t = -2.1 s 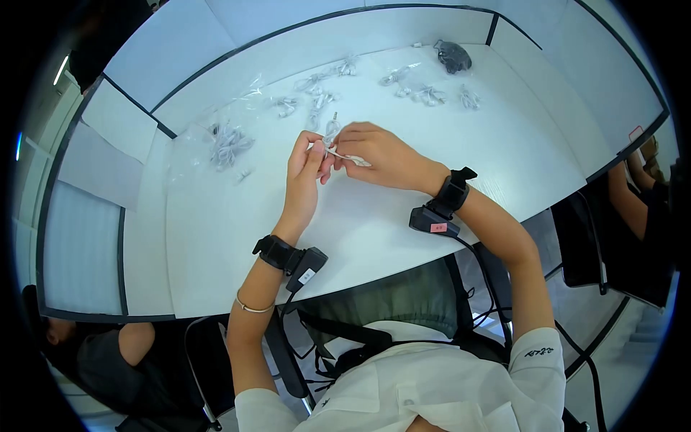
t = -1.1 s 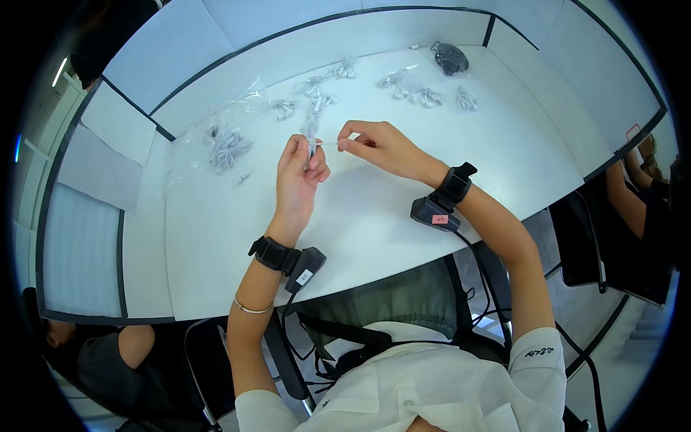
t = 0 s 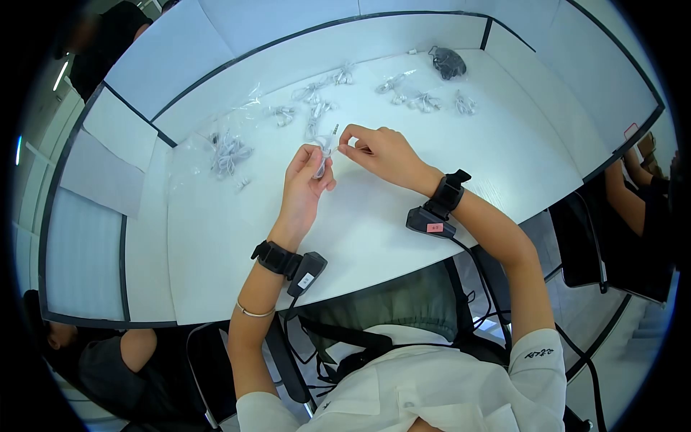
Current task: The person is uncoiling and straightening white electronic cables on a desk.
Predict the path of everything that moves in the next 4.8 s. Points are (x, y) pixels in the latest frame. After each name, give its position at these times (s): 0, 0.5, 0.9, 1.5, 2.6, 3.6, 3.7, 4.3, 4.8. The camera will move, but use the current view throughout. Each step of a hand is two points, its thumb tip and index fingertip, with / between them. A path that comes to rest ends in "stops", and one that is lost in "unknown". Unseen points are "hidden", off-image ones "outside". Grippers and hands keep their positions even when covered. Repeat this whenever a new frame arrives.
left hand: (317, 149)/(320, 159) (320, 151)/(317, 156) (313, 144)/(332, 147) (313, 143)/(335, 140) (315, 146)/(327, 153) (317, 150)/(327, 143) (323, 153)/(329, 143) (326, 155)/(327, 145) (319, 154)/(324, 148)
right hand: (345, 148)/(349, 146) (342, 155)/(344, 151) (342, 154)/(342, 149) (341, 152)/(341, 148) (335, 158)/(335, 157) (338, 155)/(343, 155) stops

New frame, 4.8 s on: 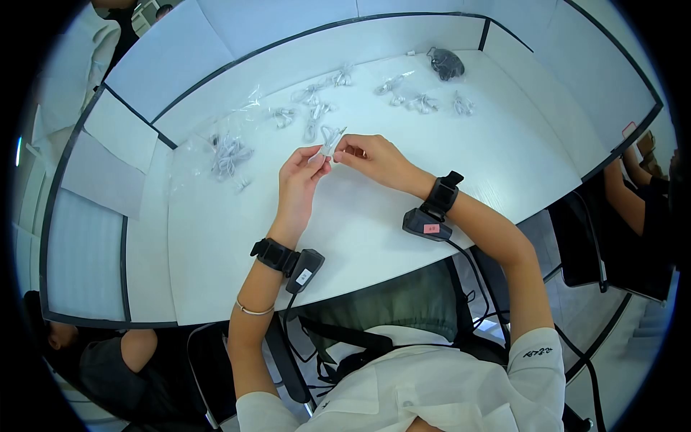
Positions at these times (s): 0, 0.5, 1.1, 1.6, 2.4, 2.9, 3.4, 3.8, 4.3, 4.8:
left hand: (318, 155)/(323, 150) (318, 154)/(326, 154) (320, 154)/(334, 151) (326, 157)/(327, 147) (327, 155)/(335, 160) (321, 151)/(331, 151) (317, 154)/(323, 153) (321, 151)/(329, 162) (322, 152)/(333, 163) (320, 151)/(334, 158)

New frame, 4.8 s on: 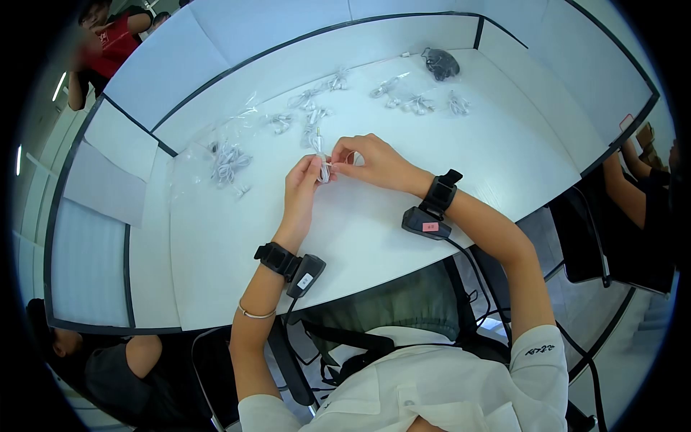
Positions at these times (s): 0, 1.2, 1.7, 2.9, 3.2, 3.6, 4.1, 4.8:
white bundled earphone cable: (323, 161) (316, 158) (307, 157) (312, 156) (314, 155) (323, 157) (337, 158) (321, 158)
left hand: (317, 156)/(331, 162) (308, 155)/(326, 161) (299, 155)/(317, 158) (304, 152)/(317, 151) (305, 153)/(320, 153) (311, 153)/(327, 147) (329, 158)/(333, 167) (309, 155)/(326, 155)
right hand: (336, 168)/(339, 163) (334, 163)/(334, 167) (339, 153)/(342, 168) (342, 162)/(346, 160) (342, 161)/(346, 161) (338, 164)/(339, 161) (338, 171)/(346, 168) (330, 166)/(338, 165)

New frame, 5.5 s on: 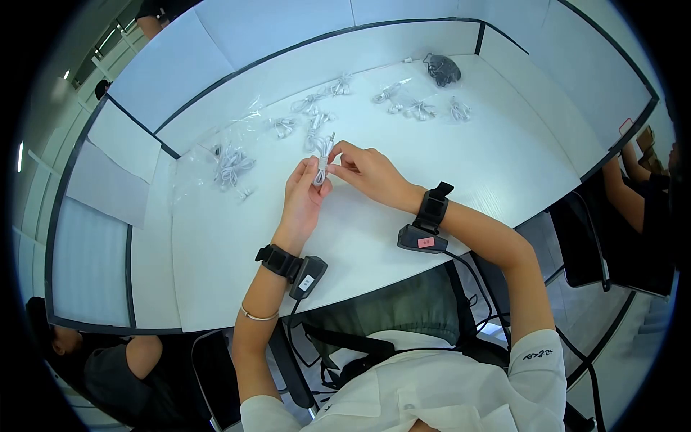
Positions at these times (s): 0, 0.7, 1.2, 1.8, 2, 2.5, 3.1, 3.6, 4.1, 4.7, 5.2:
left hand: (310, 157)/(323, 163) (326, 165)/(334, 161) (319, 162)/(333, 155) (314, 168)/(329, 161) (319, 161)/(327, 161) (314, 158)/(328, 157) (314, 161)/(330, 163) (315, 160)/(320, 164) (312, 159)/(325, 162) (319, 161)/(334, 164) (317, 164)/(331, 163)
right hand: (331, 168)/(337, 165) (337, 163)/(341, 161) (341, 160)/(341, 159) (337, 172)/(342, 167) (335, 171)/(341, 167) (337, 170)/(342, 164) (338, 174)/(340, 167) (338, 174)/(338, 169) (340, 173)/(338, 169) (346, 173)/(340, 167) (347, 176)/(335, 172)

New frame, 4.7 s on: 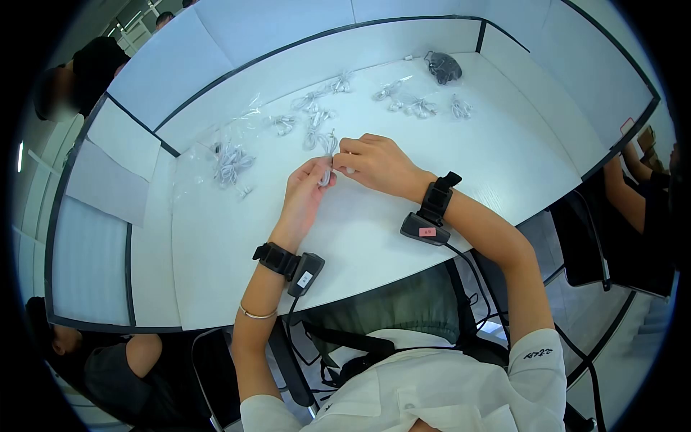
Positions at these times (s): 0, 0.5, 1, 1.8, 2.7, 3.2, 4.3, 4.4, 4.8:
white bundled earphone cable: (328, 161) (325, 164) (325, 165) (320, 162) (326, 161) (324, 162) (315, 162) stops

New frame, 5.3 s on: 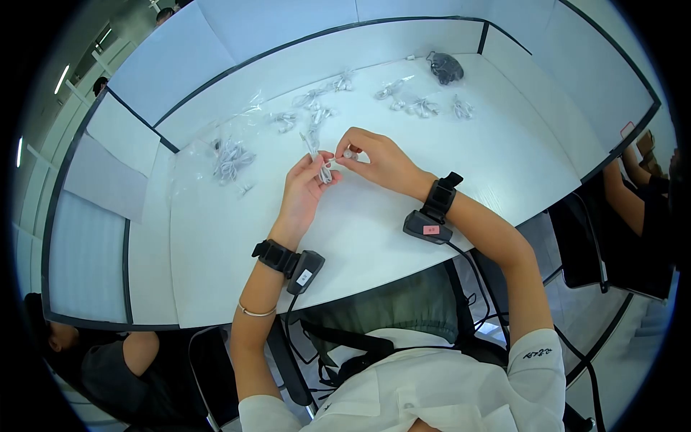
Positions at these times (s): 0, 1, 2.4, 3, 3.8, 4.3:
white bundled earphone cable: (320, 160) (309, 157) (304, 152) (308, 153) (317, 154) (316, 157)
left hand: (316, 154)/(330, 155) (319, 163)/(316, 156) (311, 150)/(305, 144) (310, 152)/(308, 149) (319, 158)/(314, 148) (320, 159)/(314, 156)
right hand: (344, 160)/(345, 155) (343, 161)/(345, 155) (333, 172)/(335, 165) (337, 185)/(335, 175) (330, 162)/(321, 184) (330, 171)/(342, 191)

